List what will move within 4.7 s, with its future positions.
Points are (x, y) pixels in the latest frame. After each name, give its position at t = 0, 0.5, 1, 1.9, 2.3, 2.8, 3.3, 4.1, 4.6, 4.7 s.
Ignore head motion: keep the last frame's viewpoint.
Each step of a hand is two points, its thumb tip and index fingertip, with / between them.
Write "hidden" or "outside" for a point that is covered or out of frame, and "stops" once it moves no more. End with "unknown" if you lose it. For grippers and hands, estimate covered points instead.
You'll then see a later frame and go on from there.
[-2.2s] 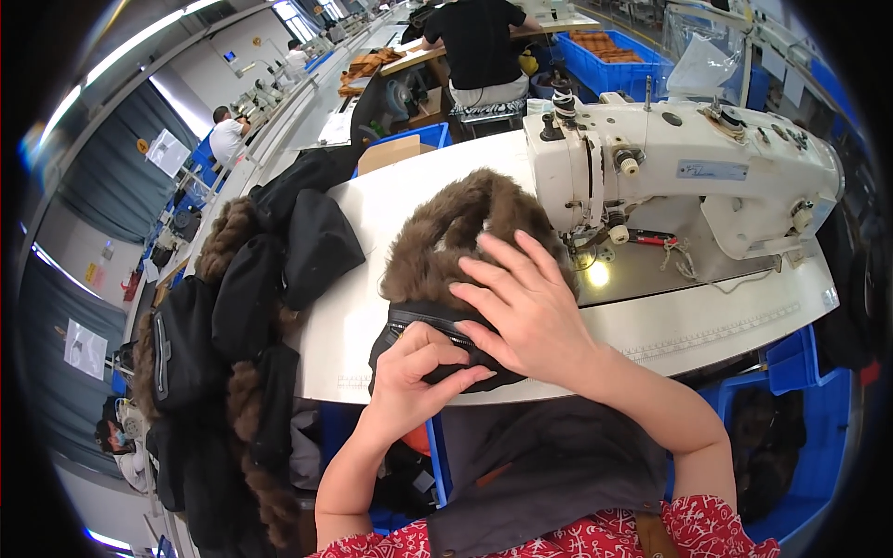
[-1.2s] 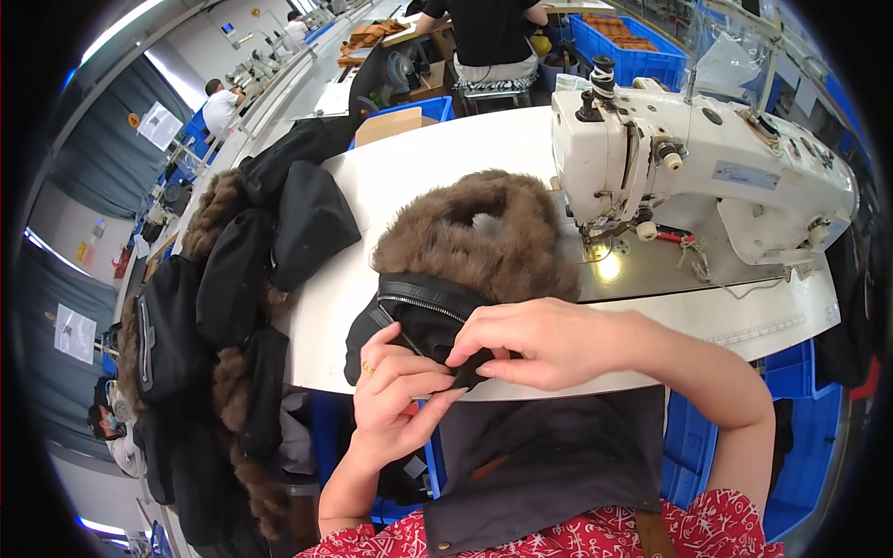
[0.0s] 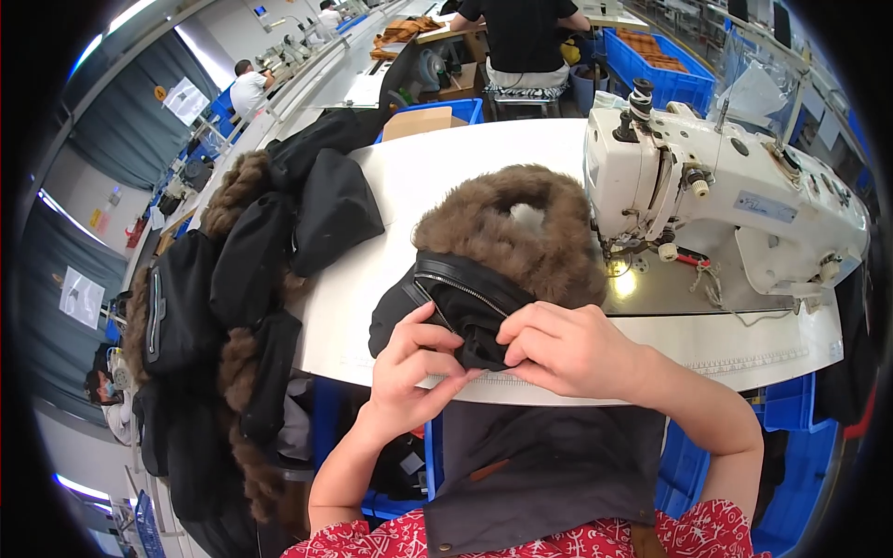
black zippered bag with brown fur handles: (486, 268) (490, 267) (497, 254) (504, 257) (503, 255) (497, 270) (484, 267) (478, 266) stops
left hand: (475, 374)/(466, 360) (471, 362)/(484, 351) (450, 367)/(463, 347) (486, 358)/(498, 349) (491, 354)/(498, 340) (488, 364)/(498, 357) (468, 354)/(490, 337) (475, 352)/(484, 337) (475, 360)/(491, 332) (476, 359)/(486, 333)
right hand: (518, 370)/(525, 358) (525, 357)/(533, 351) (481, 352)/(491, 340) (534, 352)/(549, 345) (535, 348)/(535, 339) (524, 350)/(535, 341) (522, 369)/(514, 347) (518, 355)/(516, 340) stops

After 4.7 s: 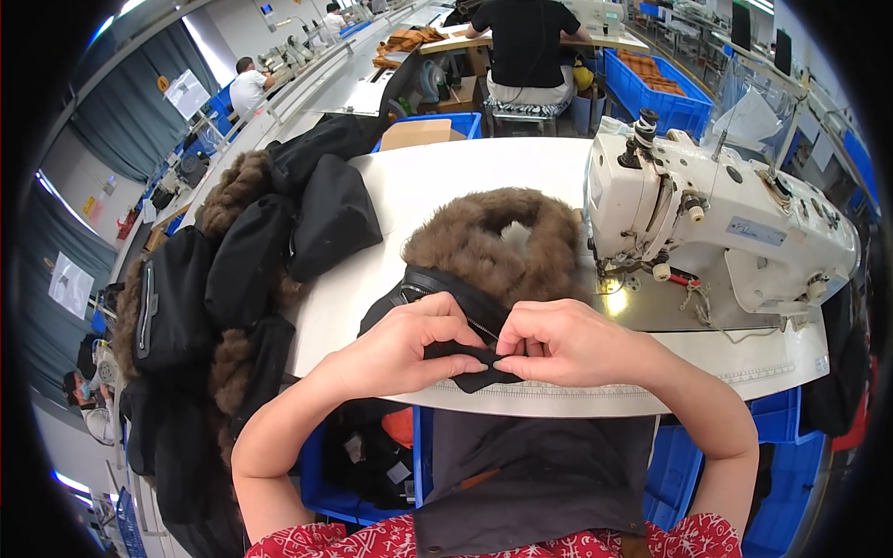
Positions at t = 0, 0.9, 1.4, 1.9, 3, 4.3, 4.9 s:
black zippered bag with brown fur handles: (474, 279) (493, 243) (488, 259) (495, 248) (495, 265) (498, 251) (501, 250)
left hand: (472, 373)/(482, 347) (526, 343)/(533, 323) (551, 352)/(559, 324) (554, 338)/(560, 316) (568, 346)/(577, 322) (593, 325)/(596, 305) (599, 392)/(607, 369)
right hand: (511, 372)/(515, 358) (560, 322)/(548, 313) (582, 349)/(585, 316) (560, 340)/(559, 288) (576, 318)/(584, 310) (608, 291)/(607, 306) (606, 321)/(596, 300)

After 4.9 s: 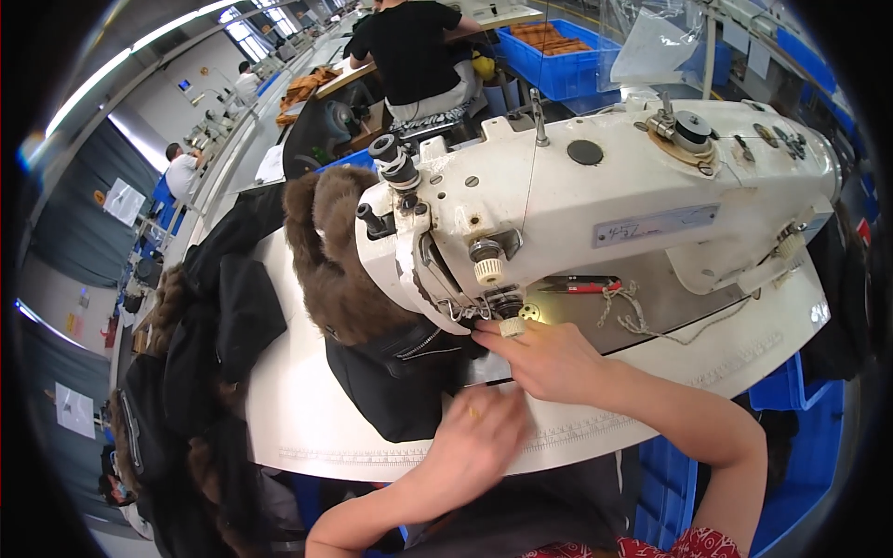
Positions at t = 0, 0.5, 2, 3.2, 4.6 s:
black zippered bag with brown fur handles: (374, 318) (342, 313) (321, 347) (351, 348) (317, 365)
left hand: (511, 441)/(515, 415) (430, 362)/(430, 347) (465, 388)/(489, 365) (482, 373)/(488, 353) (479, 395)/(483, 374)
right hand: (515, 356)/(494, 338) (519, 371)/(498, 357) (532, 381)/(520, 365) (537, 367)/(526, 351) (536, 385)/(522, 374)

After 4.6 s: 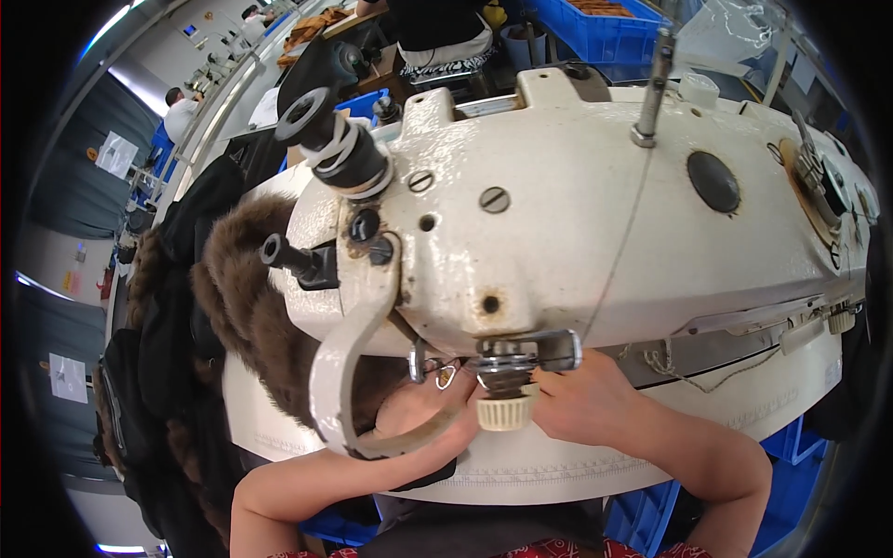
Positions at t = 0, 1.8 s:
black zippered bag with brown fur handles: (286, 356) (320, 388)
left hand: (469, 404)/(477, 380) (455, 371)/(451, 357)
right hand: (535, 402)/(522, 388) (524, 383)/(508, 367)

